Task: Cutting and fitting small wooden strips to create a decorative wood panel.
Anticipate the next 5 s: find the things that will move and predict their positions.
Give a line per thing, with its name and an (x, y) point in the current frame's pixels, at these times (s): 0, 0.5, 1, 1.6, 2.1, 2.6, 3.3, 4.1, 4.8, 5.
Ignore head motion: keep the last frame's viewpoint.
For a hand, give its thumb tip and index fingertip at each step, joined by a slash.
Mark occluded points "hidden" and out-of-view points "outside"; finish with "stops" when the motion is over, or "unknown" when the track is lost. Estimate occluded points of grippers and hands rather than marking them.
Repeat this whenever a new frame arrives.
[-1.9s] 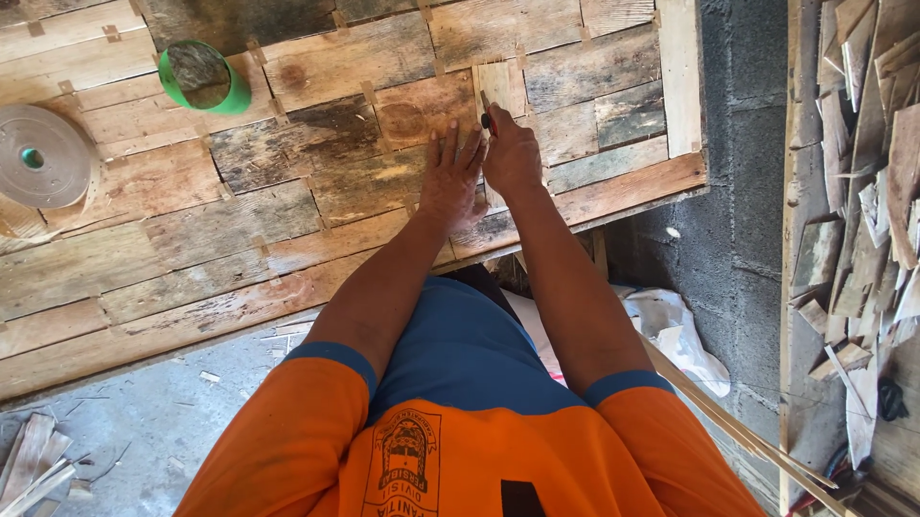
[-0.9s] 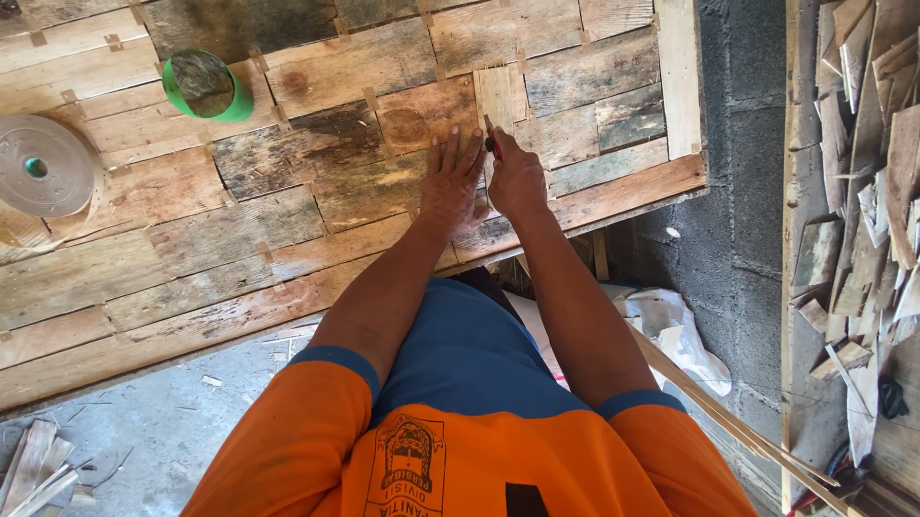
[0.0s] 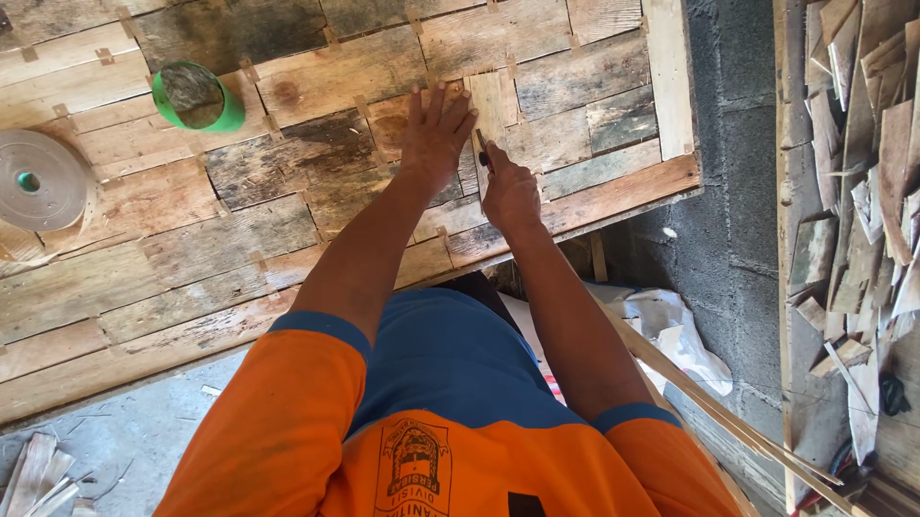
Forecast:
red utility knife: (484, 155) (485, 165) (488, 182) (490, 201) (497, 242) (509, 198) (520, 198) (726, 312) (779, 351) (740, 280)
pale flat wood strip: (490, 126) (485, 124) (486, 129) (494, 136) (497, 144) (515, 154) (540, 160) outside (858, 336) (893, 342)
long thin wood sliver: hidden hidden hidden hidden hidden hidden hidden (473, 131) (537, 160) (547, 175)
left hand: (452, 148)/(475, 109) (444, 147)/(474, 108) (441, 146)/(475, 107) (443, 143)/(474, 106) (448, 141)/(474, 105) (447, 150)/(458, 140) (478, 172)/(466, 179) (472, 167)/(466, 185) (509, 193)/(509, 189) (522, 193)/(528, 184)
right hand: (491, 177)/(491, 143) (493, 187)/(492, 152) (497, 204)/(494, 170) (497, 223)/(498, 193) (504, 266)/(502, 235) (486, 213)/(516, 196) (491, 203)/(503, 206) (735, 295)/(736, 293) (785, 333)/(774, 329) (736, 262)/(738, 264)

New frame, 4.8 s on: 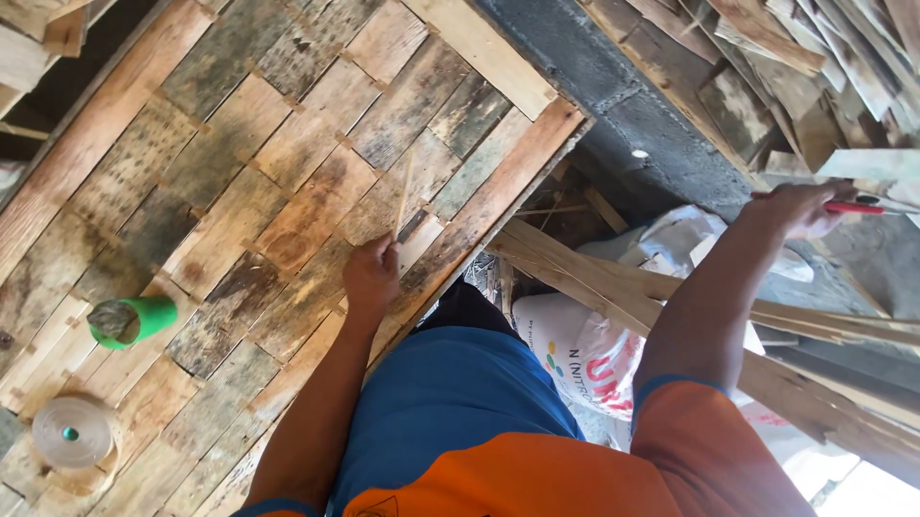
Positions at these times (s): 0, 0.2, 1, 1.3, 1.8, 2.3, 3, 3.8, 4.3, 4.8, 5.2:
red utility knife: (851, 207) (724, 163) (524, 106) (524, 99) (524, 98) (525, 99) (522, 100) (518, 101) (521, 100) (477, 193) (470, 199)
pale flat wood strip: (870, 165) (822, 189) stops
long thin wood sliver: (402, 201) (428, 204) (477, 154) (479, 154) (478, 153) (480, 149) (480, 149) (480, 150) (476, 149) (476, 156) (472, 157)
left hand: (394, 243)/(396, 238) (414, 234)/(416, 221) (442, 197)/(446, 183) (443, 195)/(449, 182) (449, 191)/(456, 181) (447, 188)/(457, 179) (447, 188)/(457, 181) (441, 201)/(447, 178) (437, 196)/(451, 185) stops
right hand: (844, 182)/(830, 184) (707, 148)/(712, 148) (515, 116)/(527, 117) (512, 121)/(521, 117) (506, 126)/(521, 120) (513, 118)/(522, 113) (509, 121)/(523, 119) (511, 120)/(525, 114) (510, 119)/(523, 113) (483, 205)/(481, 183) (477, 212)/(475, 186)

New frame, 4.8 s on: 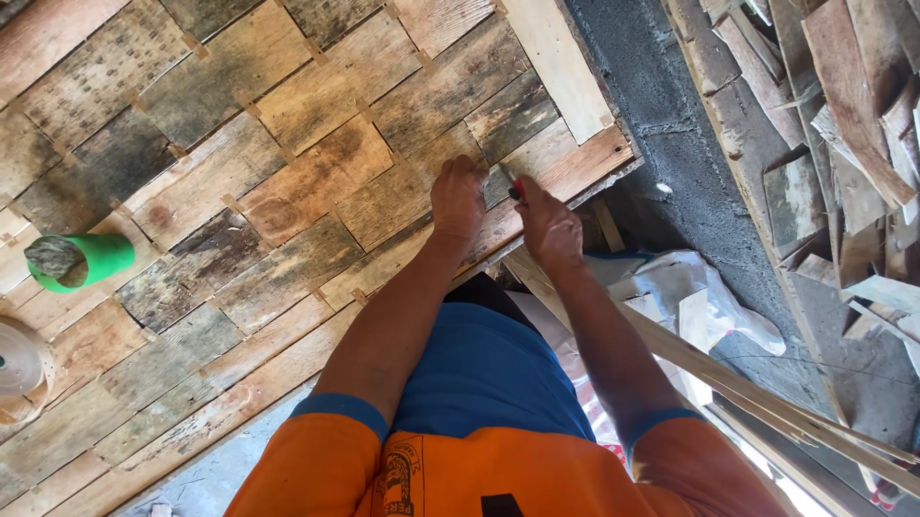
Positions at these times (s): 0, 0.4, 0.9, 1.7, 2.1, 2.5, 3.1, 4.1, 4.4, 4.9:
red utility knife: (515, 190) (507, 195) (504, 195) (519, 203) (552, 177) (540, 155) (549, 166) (576, 121) stops
long thin wood sliver: (520, 148) (518, 149) (517, 150) (515, 149) (499, 164) (487, 171) (489, 168) (515, 149) stops
short wood sliver offcut: hidden hidden hidden hidden (566, 136) (554, 116) hidden (363, 220) stops
left hand: (471, 185)/(486, 175) (473, 188)/(485, 179) (473, 187)/(485, 177) (469, 176)/(478, 171) (459, 190)/(465, 187) (465, 195)/(463, 197) (438, 191)/(441, 195) (481, 204)/(489, 173) stops
right hand: (519, 204)/(521, 180) (511, 210)/(516, 182) (517, 210)/(517, 181) (524, 216)/(525, 197) (528, 161)/(541, 156) (520, 141)/(526, 150) (517, 161)/(527, 169) (546, 121)/(572, 107) (545, 125)/(569, 113) (544, 126)/(567, 118)

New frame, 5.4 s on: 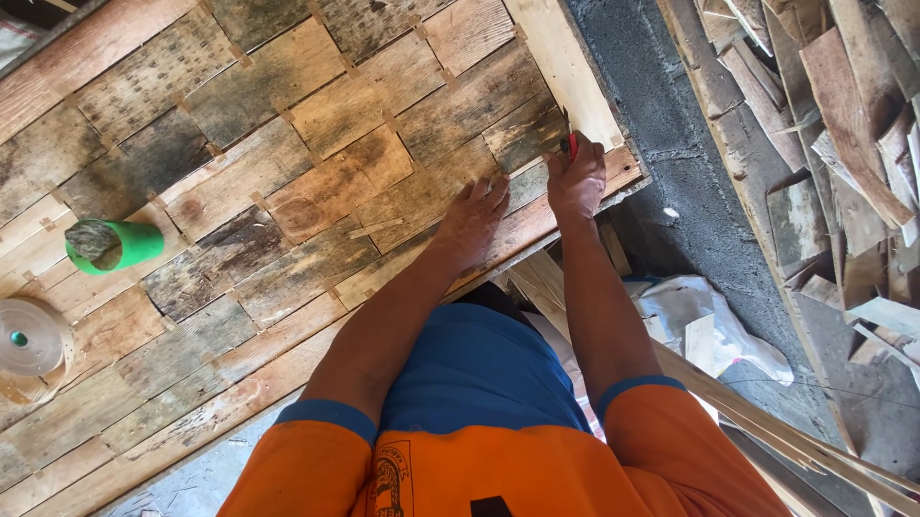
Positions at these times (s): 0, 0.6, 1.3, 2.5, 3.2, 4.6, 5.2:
red utility knife: (569, 142) (561, 147) (580, 141) (598, 131) (424, 212) (587, 263) (422, 230)
short wood sliver offcut: (377, 227) (377, 227) (377, 227) (377, 227) (377, 227) (540, 262) hidden
left hand: (488, 228)/(507, 191) (486, 225)/(509, 190) (494, 225)/(509, 194) (486, 227)/(502, 192) (315, 306)/(307, 295) (278, 357)/(274, 360) (271, 377)/(265, 378)
right hand: (545, 157)/(577, 138) (537, 156)/(565, 144) (556, 150)/(580, 138) (578, 138)/(594, 135) (425, 213)/(419, 204) (600, 250)/(600, 248) (410, 237)/(411, 212)

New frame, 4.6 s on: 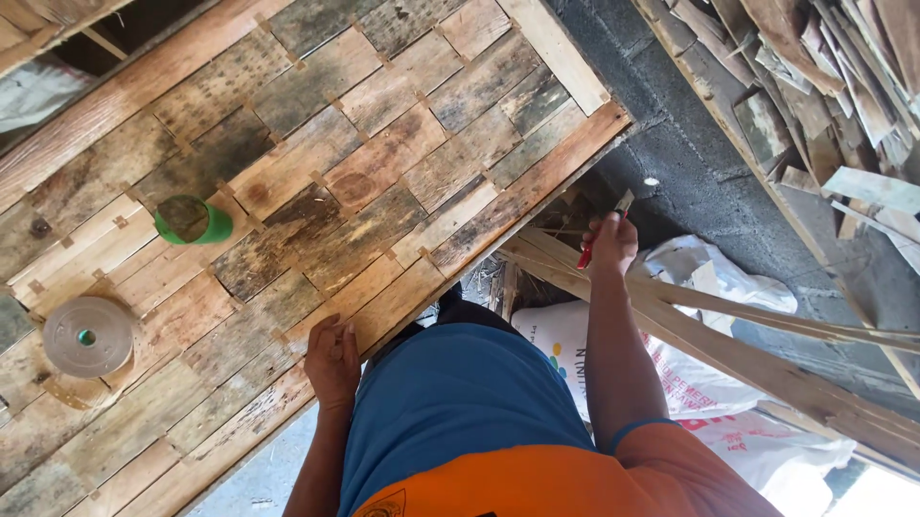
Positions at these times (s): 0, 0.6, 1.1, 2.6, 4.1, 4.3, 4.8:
red utility knife: (604, 230) (471, 206) (356, 275) (273, 330) (265, 330) (257, 330) (235, 348)
roll of brown tape: (88, 336) (88, 336) (88, 336) (118, 337) (87, 344) (85, 347) (92, 359)
left hand: (351, 325)/(346, 330) (337, 353)/(330, 355) (249, 400)/(246, 402) (246, 373)/(246, 372) (223, 350)/(216, 355) (236, 346)/(230, 343) (224, 368)/(211, 349)
right hand: (613, 215)/(612, 216) (461, 213)/(460, 192) (359, 287)/(346, 267) (270, 347)/(276, 328) (252, 354)/(282, 348) (247, 353)/(268, 348) (243, 354)/(233, 340)

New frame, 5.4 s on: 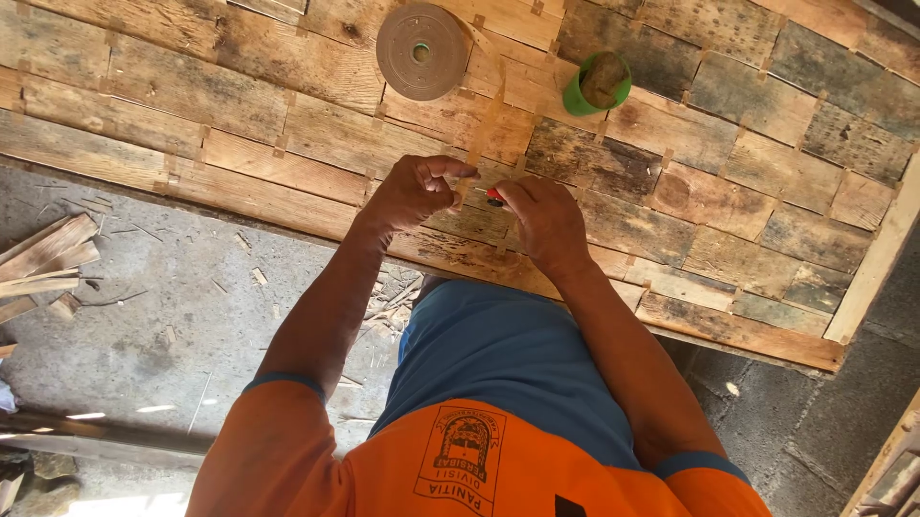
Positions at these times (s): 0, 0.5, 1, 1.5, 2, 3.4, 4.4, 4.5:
red utility knife: (496, 197) (494, 198) (491, 200) (487, 196) (469, 194) (496, 204) stops
left hand: (455, 198)/(471, 171) (454, 201)/(473, 174) (453, 201)/(470, 174) (448, 199)/(466, 174) (445, 197)/(461, 171) (437, 168)/(446, 153) (434, 165)/(441, 148) (435, 164)/(441, 147)
right hand: (506, 203)/(499, 188) (507, 206)/(499, 190) (506, 209)/(497, 193) (507, 211)/(496, 189) (487, 211)/(481, 190) (507, 224)/(505, 204) stops

